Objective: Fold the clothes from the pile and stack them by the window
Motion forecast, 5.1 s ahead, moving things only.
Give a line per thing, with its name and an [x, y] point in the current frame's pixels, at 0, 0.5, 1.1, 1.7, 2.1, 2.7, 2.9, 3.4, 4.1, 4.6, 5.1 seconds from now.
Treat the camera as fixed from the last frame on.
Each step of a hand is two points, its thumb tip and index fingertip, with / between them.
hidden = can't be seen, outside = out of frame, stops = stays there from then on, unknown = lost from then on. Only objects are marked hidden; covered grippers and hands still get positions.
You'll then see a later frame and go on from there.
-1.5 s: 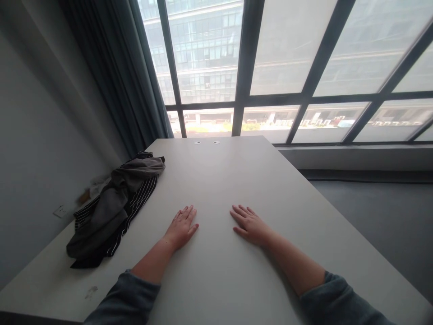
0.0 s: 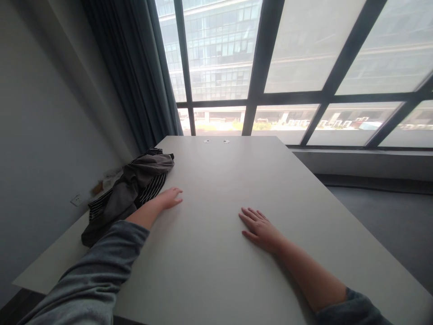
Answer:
gray T-shirt with black lettering: [125, 193] [129, 185] [130, 184] [144, 188] [164, 196] [169, 198] [169, 197] [185, 198] [215, 218] [217, 223] [218, 233]
left hand: [181, 200]/[183, 193] [147, 182]/[142, 178] [152, 175]/[151, 174] [203, 198]/[202, 199] [234, 222]/[230, 222] [138, 227]/[142, 221] [143, 225]/[147, 226] [164, 226]/[165, 228] [189, 248]/[183, 241] [159, 233]/[160, 234] [119, 272]/[121, 271]
right hand: [243, 231]/[238, 215] [243, 229]/[238, 216] [243, 229]/[238, 216] [245, 229]/[238, 211] [244, 229]/[237, 208] [229, 232]/[219, 224] [236, 219]/[227, 218] [263, 194]/[258, 191] [268, 205]/[263, 198] [241, 267]/[239, 265] [296, 257]/[293, 269]

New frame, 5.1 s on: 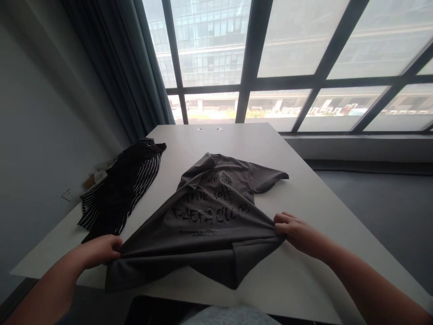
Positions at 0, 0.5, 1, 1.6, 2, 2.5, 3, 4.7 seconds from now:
gray T-shirt with black lettering: [211, 213] [212, 214] [209, 216] [209, 216] [213, 213] [216, 212] [222, 209] [221, 209]
left hand: [119, 255]/[120, 254] [182, 216]/[188, 207] [164, 197]/[162, 191] [189, 180]/[188, 175] [176, 168]/[168, 158] [182, 171]/[180, 170] [153, 158]/[151, 158] [170, 180]/[170, 174]
right hand: [281, 230]/[278, 240] [245, 270]/[234, 260] [286, 306]/[270, 299] [252, 181]/[255, 174] [262, 177]/[266, 169] [272, 173]/[276, 168] [282, 172]/[283, 168] [282, 168]/[286, 163]

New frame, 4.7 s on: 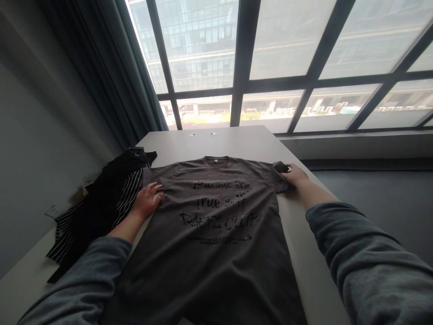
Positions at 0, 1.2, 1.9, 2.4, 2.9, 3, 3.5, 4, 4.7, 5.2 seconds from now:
gray T-shirt with black lettering: [218, 221] [222, 220] [224, 215] [225, 216] [228, 221] stops
left hand: [160, 193]/[160, 186] [182, 186]/[182, 177] [156, 296]/[163, 272] [139, 293]/[147, 297] [145, 309]/[136, 321] [154, 284]/[151, 291] [192, 190]/[191, 183] [188, 179]/[184, 173] [197, 167]/[192, 163] [199, 163]/[196, 158]
right hand: [281, 173]/[284, 168] [279, 171]/[286, 166] outside/[265, 303] [318, 304]/[313, 316] [329, 320]/outside [310, 289]/[306, 292] [259, 180]/[261, 172] [262, 175]/[265, 169] [238, 168]/[240, 161] [240, 164]/[241, 158]

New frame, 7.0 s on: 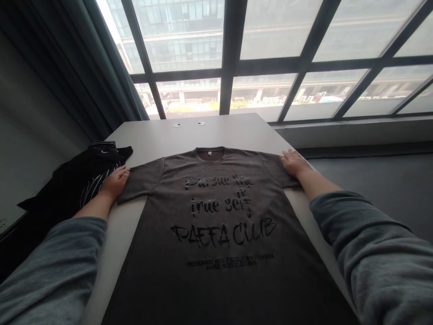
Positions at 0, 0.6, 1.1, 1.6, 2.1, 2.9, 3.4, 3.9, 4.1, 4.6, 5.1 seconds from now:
left hand: [127, 171]/[131, 170] [136, 175]/[127, 169] [144, 183]/[144, 175] [147, 210]/[149, 193] [155, 292]/[161, 258] [182, 195]/[177, 183] [177, 196]/[172, 185] [196, 211]/[196, 198] [243, 245]/[244, 225] [270, 229]/[266, 210] [276, 233]/[271, 210]
right hand: [281, 157]/[283, 153] [283, 162]/[286, 156] [272, 170]/[273, 163] [275, 186]/[276, 169] [280, 248]/[272, 221] [243, 189]/[250, 176] [258, 197]/[259, 182] [311, 270]/[299, 246] outside outside outside

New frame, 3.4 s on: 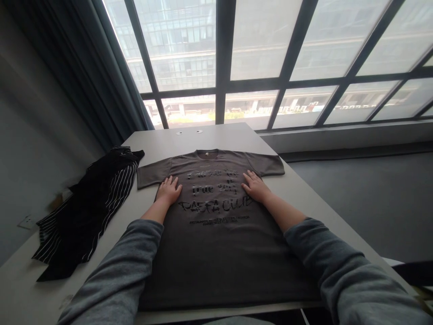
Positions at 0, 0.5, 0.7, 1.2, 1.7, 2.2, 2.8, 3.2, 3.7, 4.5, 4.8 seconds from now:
left hand: [181, 185]/[177, 178] [196, 194]/[195, 186] [228, 212]/[231, 201] [249, 202]/[248, 192] [253, 205]/[251, 192] [258, 251]/[258, 226] [211, 228]/[215, 211] [185, 210]/[187, 198] [180, 223]/[182, 208] [166, 273]/[173, 248] [164, 278]/[172, 252]
right hand: [242, 184]/[244, 174] [274, 225]/[269, 213] [290, 269]/[281, 255] [323, 294]/[302, 295] [319, 278]/[309, 280] [249, 196]/[250, 185] [231, 202]/[233, 188] [245, 208]/[245, 196] [240, 197]/[241, 183] [239, 265]/[229, 238] [241, 264]/[230, 237]

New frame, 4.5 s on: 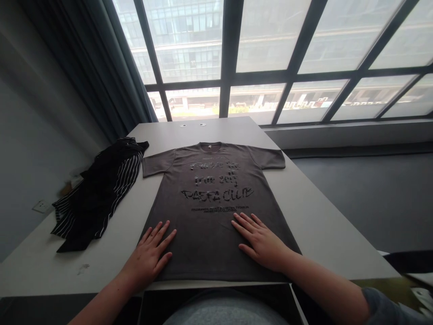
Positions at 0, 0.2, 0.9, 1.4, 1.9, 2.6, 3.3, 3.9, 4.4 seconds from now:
left hand: [170, 253]/[176, 231] [168, 256]/[176, 234] [186, 222]/[189, 211] [252, 161]/[248, 154] [251, 154]/[245, 148] [245, 149]/[245, 147] [240, 156]/[240, 154] [229, 153]/[230, 156] [250, 163]/[248, 156]

